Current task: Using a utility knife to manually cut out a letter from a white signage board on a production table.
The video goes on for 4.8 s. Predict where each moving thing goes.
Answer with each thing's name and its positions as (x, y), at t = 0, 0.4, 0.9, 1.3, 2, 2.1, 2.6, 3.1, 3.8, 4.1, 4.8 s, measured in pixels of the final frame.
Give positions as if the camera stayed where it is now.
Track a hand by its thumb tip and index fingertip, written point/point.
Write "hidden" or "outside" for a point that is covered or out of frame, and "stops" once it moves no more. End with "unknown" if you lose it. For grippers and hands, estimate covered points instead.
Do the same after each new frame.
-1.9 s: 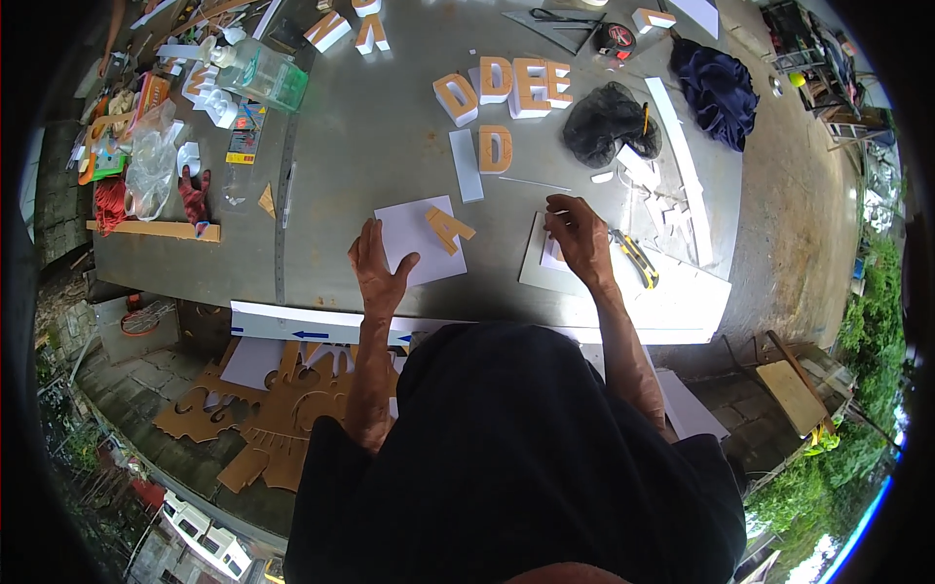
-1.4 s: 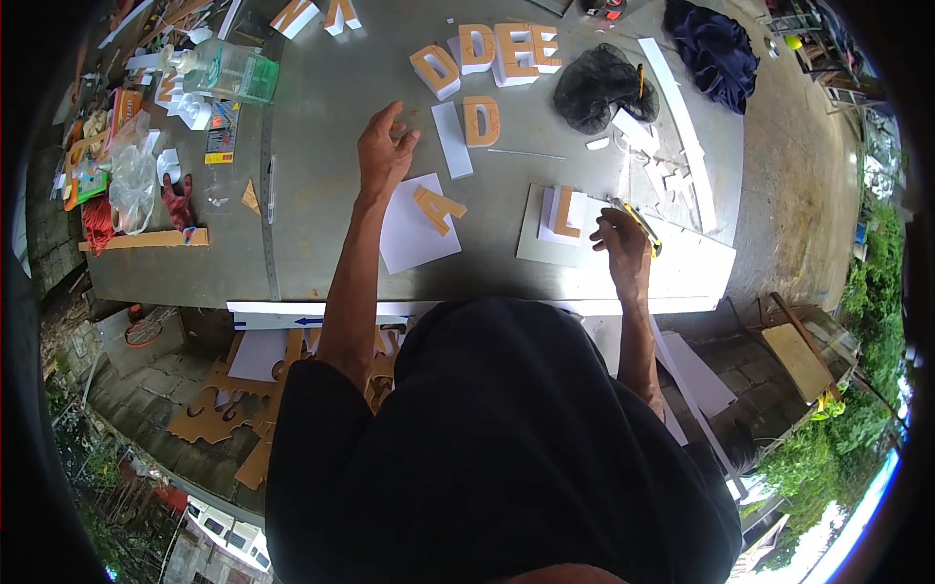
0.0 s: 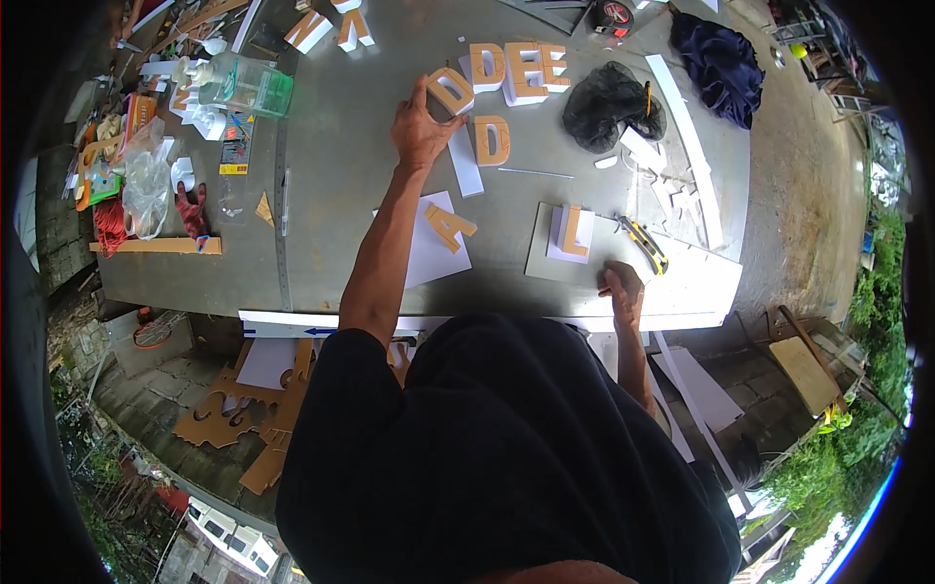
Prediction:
small square white board: (567, 237) (567, 237) (567, 237) (567, 237) (567, 237) (567, 237) (567, 237) (567, 237) (571, 234) (574, 231) (499, 266)
brown and white 3D letter L: (571, 232) (571, 232) (571, 232) (571, 232) (571, 232) (571, 232) (571, 232) (621, 233) (595, 183) stops
left hand: (464, 123)/(423, 79) (464, 122)/(422, 72) (446, 124)/(414, 90) (402, 137)/(397, 129) (350, 246)/(330, 236) (347, 246)/(328, 237) (442, 259)/(441, 245) (529, 263)/(533, 233) (571, 256)/(553, 199) (573, 251)/(557, 193) (480, 262)/(472, 243)
right hand: (610, 271)/(607, 264) (608, 270)/(606, 264) (608, 268)/(606, 263) (608, 267)/(605, 262) (608, 265)/(606, 258) (607, 264)/(605, 257) (571, 264)/(591, 240) (611, 248)/(620, 238) (604, 211)/(608, 192) (631, 244)/(645, 223) (639, 241)/(643, 225)

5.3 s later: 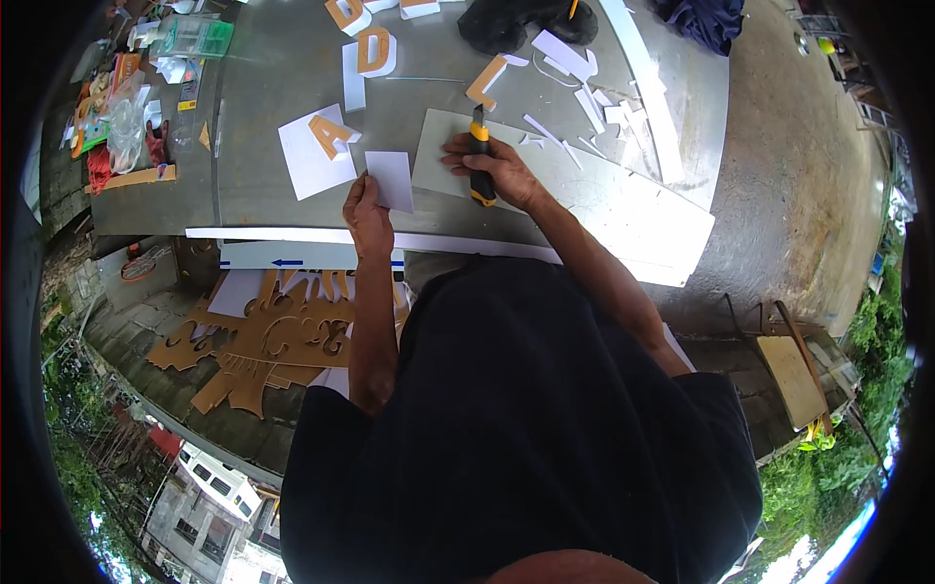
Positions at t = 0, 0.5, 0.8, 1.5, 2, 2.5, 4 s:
yellow and black utility knife: (479, 155) (589, 131) (583, 115) (583, 133) stops
small square white board: (389, 181) (468, 163) (471, 153) (468, 155) (462, 157) stops
short pale rectangular straightedge strip: (354, 77) (354, 77) (354, 77) (354, 77) (354, 77) (351, 67) (481, 163)
left hand: (366, 179)/(373, 167) (446, 152)/(445, 138) (470, 160)/(451, 132) (474, 177)/(445, 137) (428, 139)/(401, 112) (368, 94)/(339, 86) (479, 184)/(460, 173)
right hand: (468, 160)/(454, 142) (577, 134)/(575, 113) (587, 127)/(591, 98) (644, 100)/(659, 81) (652, 96)/(664, 75) (613, 120)/(616, 97) (504, 199)/(511, 168)

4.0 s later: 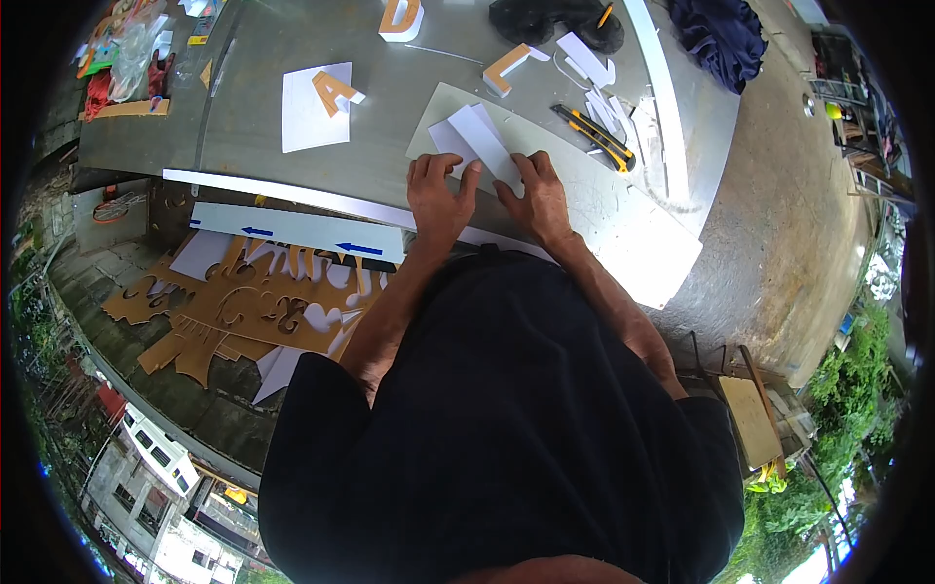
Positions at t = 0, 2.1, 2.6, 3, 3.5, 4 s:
small square white board: (462, 139) (481, 139) stops
short pale rectangular straightedge strip: (485, 143) (476, 126) stops
left hand: (477, 166)/(460, 152) (478, 151)/(473, 118) (476, 151)/(473, 118) unknown
right hand: (498, 187)/(511, 157) (487, 183)/(495, 149) (487, 183)/(494, 151) unknown

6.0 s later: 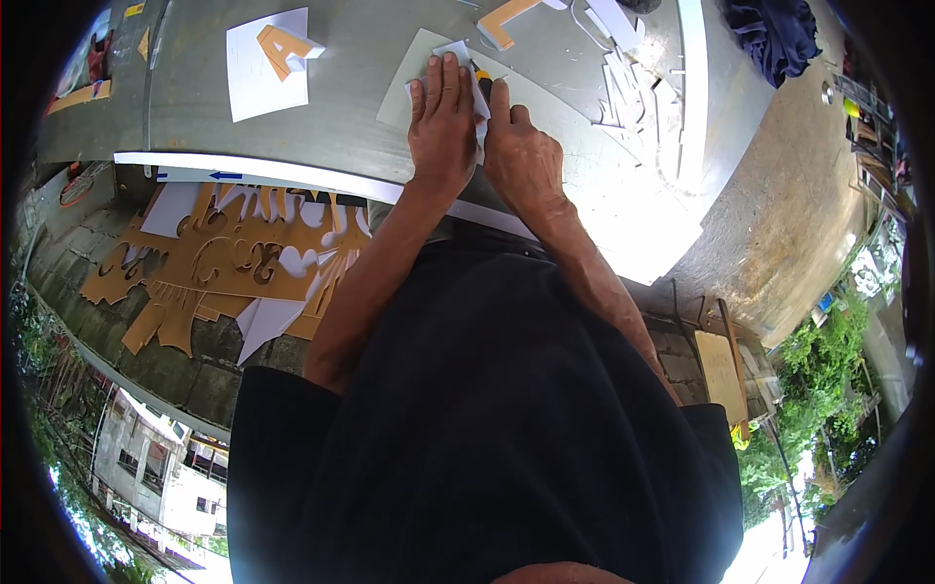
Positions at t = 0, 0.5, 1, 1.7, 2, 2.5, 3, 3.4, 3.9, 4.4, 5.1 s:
yellow and black utility knife: (485, 88) (490, 101) (497, 125) (523, 130) (492, 83) (484, 82) (501, 137) (533, 147) (493, 90) (485, 83) (503, 134)
right hand: (493, 131)/(502, 86) (499, 146)/(508, 99) (510, 172)/(517, 125) (526, 174)/(539, 132) (500, 118)/(509, 80) (491, 125)/(502, 84) (514, 187)/(523, 141) (533, 176)/(547, 140) (500, 122)/(510, 87) (492, 120)/(502, 86) (514, 178)/(524, 136)

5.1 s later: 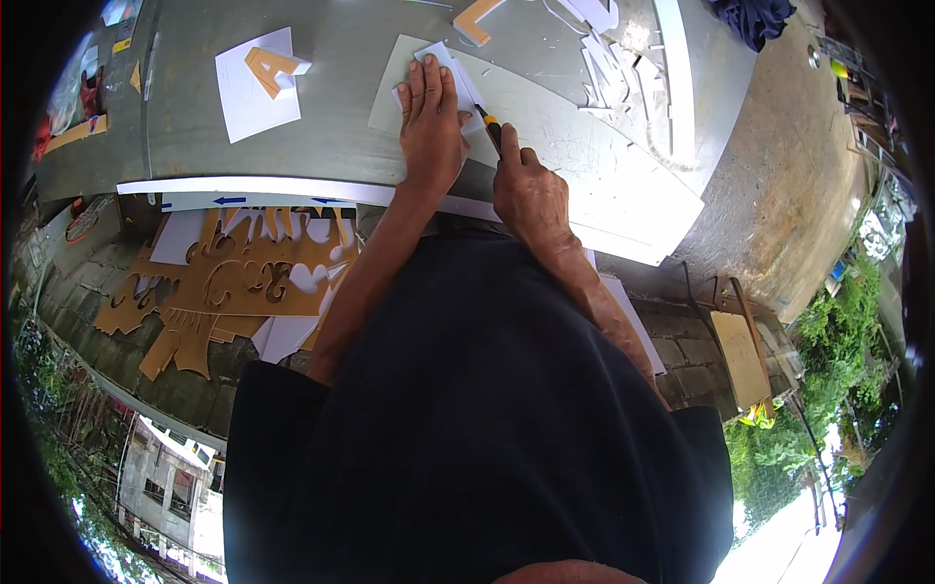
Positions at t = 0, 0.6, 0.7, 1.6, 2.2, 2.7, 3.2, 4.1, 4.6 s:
yellow and black utility knife: (492, 130) (537, 118) (531, 122) (445, 108) (439, 123) (598, 187) (622, 181) (497, 138) (528, 109)
small square white board: (462, 93) (440, 101) (440, 101) (440, 101) (440, 101) (445, 115) (412, 134) (414, 116) (436, 105)
short pale rectangular straightedge strip: (454, 82) (413, 88) (413, 88) (400, 99) (417, 103) (572, 144) (602, 143) (450, 101) (432, 98)
left hand: (461, 113)/(447, 68) (391, 107)/(389, 66) (373, 104)/(364, 70) (330, 102)/(323, 81) (405, 53)/(429, 29) (418, 93)/(467, 70) (395, 111)/(384, 92) (406, 129)/(381, 116) (448, 121)/(417, 82)
right hand: (509, 172)/(514, 129) (545, 147)/(556, 116) (529, 141)/(542, 117) (451, 124)/(476, 106) (469, 125)/(464, 109) (591, 195)/(606, 178) (605, 194)/(620, 181) (491, 154)/(504, 129) (501, 124)/(510, 123)

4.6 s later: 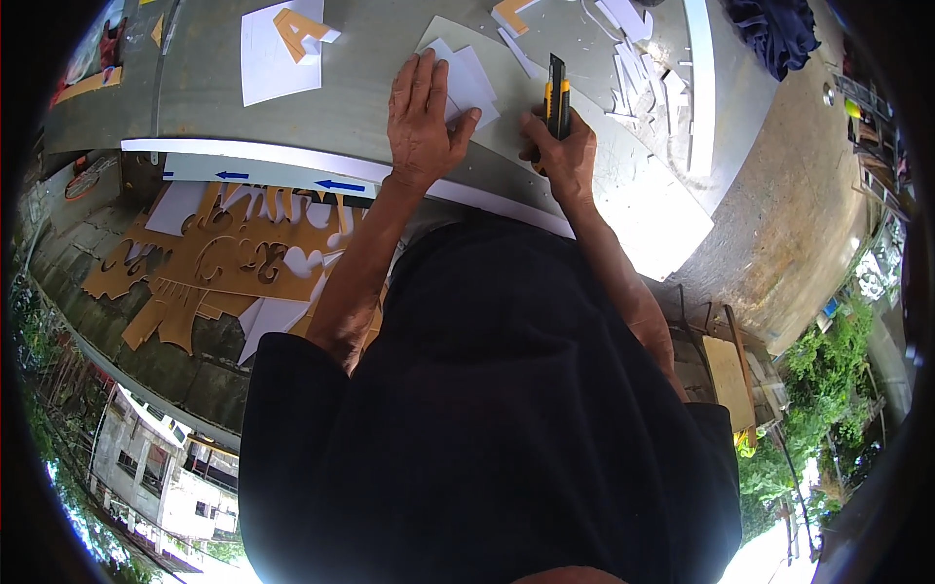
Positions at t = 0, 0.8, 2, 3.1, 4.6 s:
yellow and black utility knife: (555, 105) (551, 137) (489, 153) (487, 154) (494, 73)
right hand: (526, 116)/(534, 118) (537, 145)/(546, 132) (518, 164)/(497, 114) (514, 159)/(496, 112) (496, 93)/(517, 94)

